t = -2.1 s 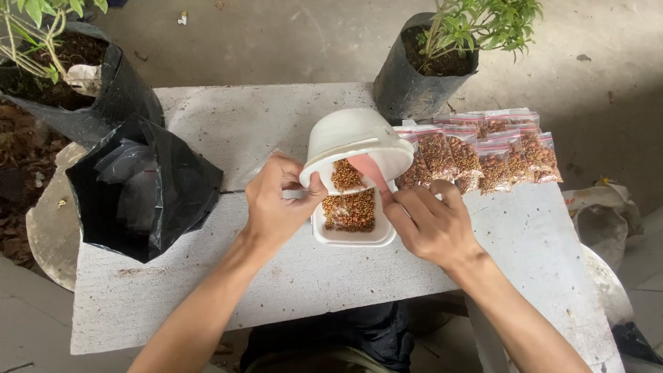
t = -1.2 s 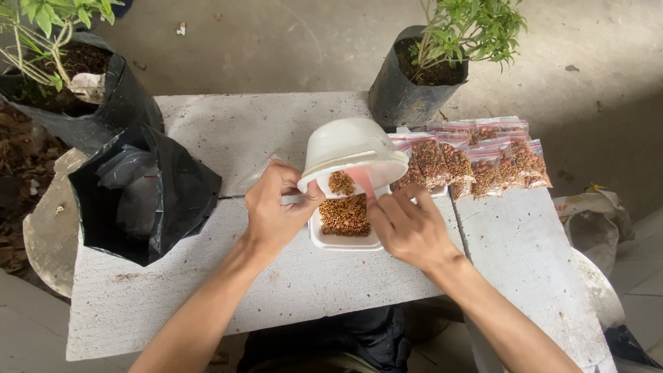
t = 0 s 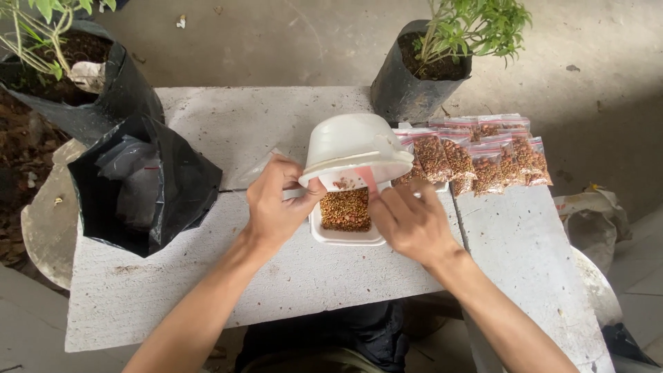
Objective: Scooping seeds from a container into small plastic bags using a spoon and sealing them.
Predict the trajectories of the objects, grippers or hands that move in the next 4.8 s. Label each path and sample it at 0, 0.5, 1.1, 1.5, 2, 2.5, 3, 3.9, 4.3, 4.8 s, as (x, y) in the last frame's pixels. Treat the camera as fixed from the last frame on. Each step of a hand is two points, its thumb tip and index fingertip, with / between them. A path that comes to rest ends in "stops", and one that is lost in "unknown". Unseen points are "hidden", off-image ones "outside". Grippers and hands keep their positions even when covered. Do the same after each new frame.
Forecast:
round white plastic bowl: (355, 151) (350, 148) (356, 155) (360, 159) (353, 154) (347, 147) (356, 169) (327, 115) (331, 103) (331, 103)
pink plastic spoon: (369, 181) (363, 193) (365, 187) (363, 195) (355, 200) (348, 211) (355, 189) (369, 145) (352, 125) (384, 98)
small clear zip bag: (260, 165) (260, 165) (260, 165) (260, 165) (260, 165) (260, 165) (260, 165) (260, 165) (260, 165) (279, 166)
left hand: (314, 172)/(299, 179) (310, 168)/(295, 175) (314, 174)/(303, 181) (319, 175)/(309, 183) (310, 173)/(302, 182) (307, 166)/(294, 177) (317, 174)/(301, 185) (298, 139)/(270, 126) (293, 142)/(270, 125) (296, 180)/(267, 136)
right hand: (368, 196)/(379, 212) (375, 211)/(377, 229) (372, 196)/(372, 215) (366, 198)/(365, 216) (363, 210)/(362, 225) (362, 232)/(369, 250) (389, 209)/(393, 229) (385, 166)/(384, 176) (363, 134)/(365, 133) (397, 105)/(401, 111)

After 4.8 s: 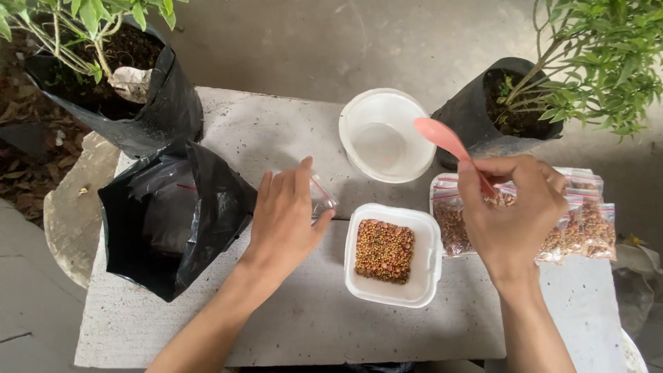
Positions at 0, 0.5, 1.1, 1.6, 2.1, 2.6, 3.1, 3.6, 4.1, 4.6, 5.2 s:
pink plastic spoon: (456, 150) (471, 171) (393, 266) (400, 265) (427, 258) (400, 272) (456, 236) (432, 238) (425, 241) (443, 227) (428, 243)
small clear zip bag: (317, 196) (325, 191) (381, 259) (379, 256) (377, 250) (372, 263) (363, 234) (361, 232) (363, 237) (361, 236) (364, 242)
left hand: (332, 213)/(308, 161) (339, 204)/(323, 159) (394, 281)/(398, 236) (397, 277)/(398, 226) (387, 269)/(395, 230) (389, 281)/(399, 241) (376, 253)/(379, 215) (373, 249)/(377, 211) (379, 253)/(381, 216) (381, 251)/(382, 213) (387, 257)/(385, 222)
right hand: (470, 161)/(474, 171) (484, 181)/(494, 188) (406, 282)/(403, 263) (412, 280)/(412, 265) (433, 270)/(437, 256) (404, 280)/(399, 269) (468, 244)/(473, 233) (443, 237)/(444, 238) (439, 239)/(434, 239) (467, 226)/(459, 230) (452, 239)/(446, 239)

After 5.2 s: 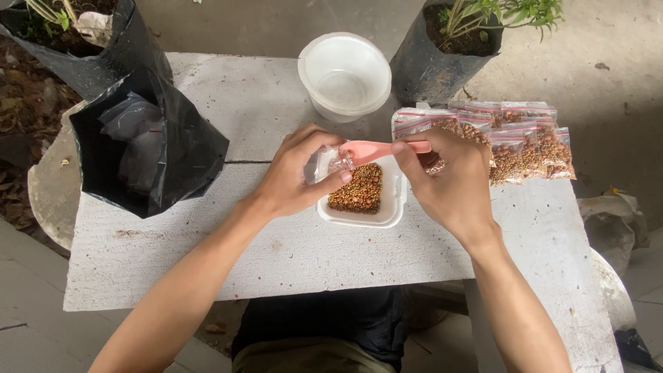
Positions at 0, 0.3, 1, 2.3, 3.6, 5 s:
pink plastic spoon: (381, 149) (375, 154) (401, 151) (402, 160) (411, 155) (384, 171)
right hand: (401, 141)/(397, 143) (382, 152)/(378, 148) (417, 146)/(422, 145) (421, 144)/(421, 155) (430, 142)/(439, 151) (404, 153)/(398, 163)

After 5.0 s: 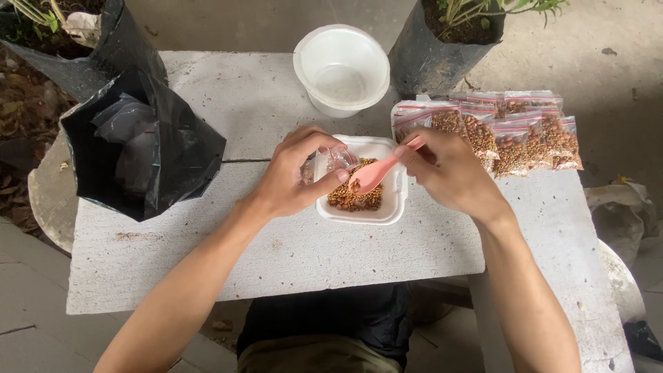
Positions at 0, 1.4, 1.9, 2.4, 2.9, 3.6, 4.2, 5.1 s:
pink plastic spoon: (383, 167) (393, 163) (376, 177) (364, 182) (360, 182) (362, 181) (410, 137) (413, 122)
right hand: (403, 148)/(398, 158) (408, 153)/(408, 155) (388, 164)/(387, 166) (375, 170)/(372, 168) (372, 167)/(370, 166) (374, 164)/(372, 168) (435, 122)/(428, 137) (444, 108)/(434, 116)

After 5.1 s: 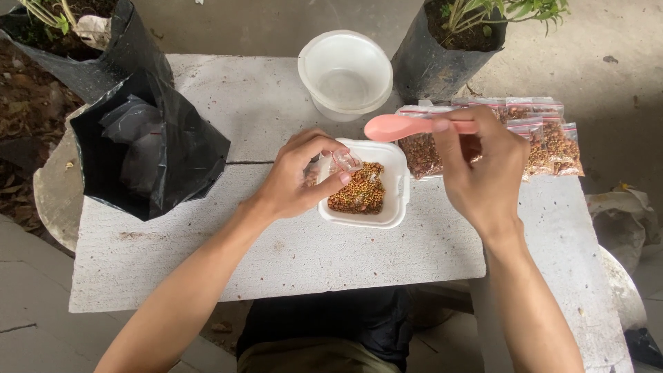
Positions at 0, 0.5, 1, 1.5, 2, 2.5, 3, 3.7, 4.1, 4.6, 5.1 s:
pink plastic spoon: (416, 126) (369, 149) (379, 153) (381, 155) (396, 155) (390, 159) (388, 166) (382, 187) (381, 189) (415, 154) (390, 152)
right hand: (447, 113)/(437, 120) (385, 154)/(380, 151) (397, 161)/(390, 154) (399, 164)/(393, 161) (407, 162)/(406, 170) (398, 165)/(399, 169) (402, 163)/(400, 168) (393, 178)/(386, 178) (394, 177)/(388, 179) (438, 142)/(432, 155) (407, 142)/(399, 145)

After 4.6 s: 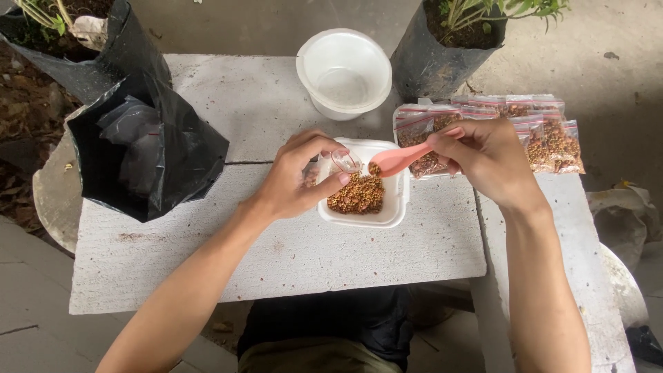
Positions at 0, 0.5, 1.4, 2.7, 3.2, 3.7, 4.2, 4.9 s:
pink plastic spoon: (414, 152) (388, 152) (393, 154) (365, 185) (360, 191) (362, 189) (367, 187) (404, 142)
right hand: (437, 141)/(431, 153) (405, 141)/(397, 144) (411, 146)/(411, 148) (377, 178)/(372, 176) (372, 186)/(368, 183) (376, 181)/(369, 179) (377, 173)/(372, 177) (425, 131)/(420, 136)

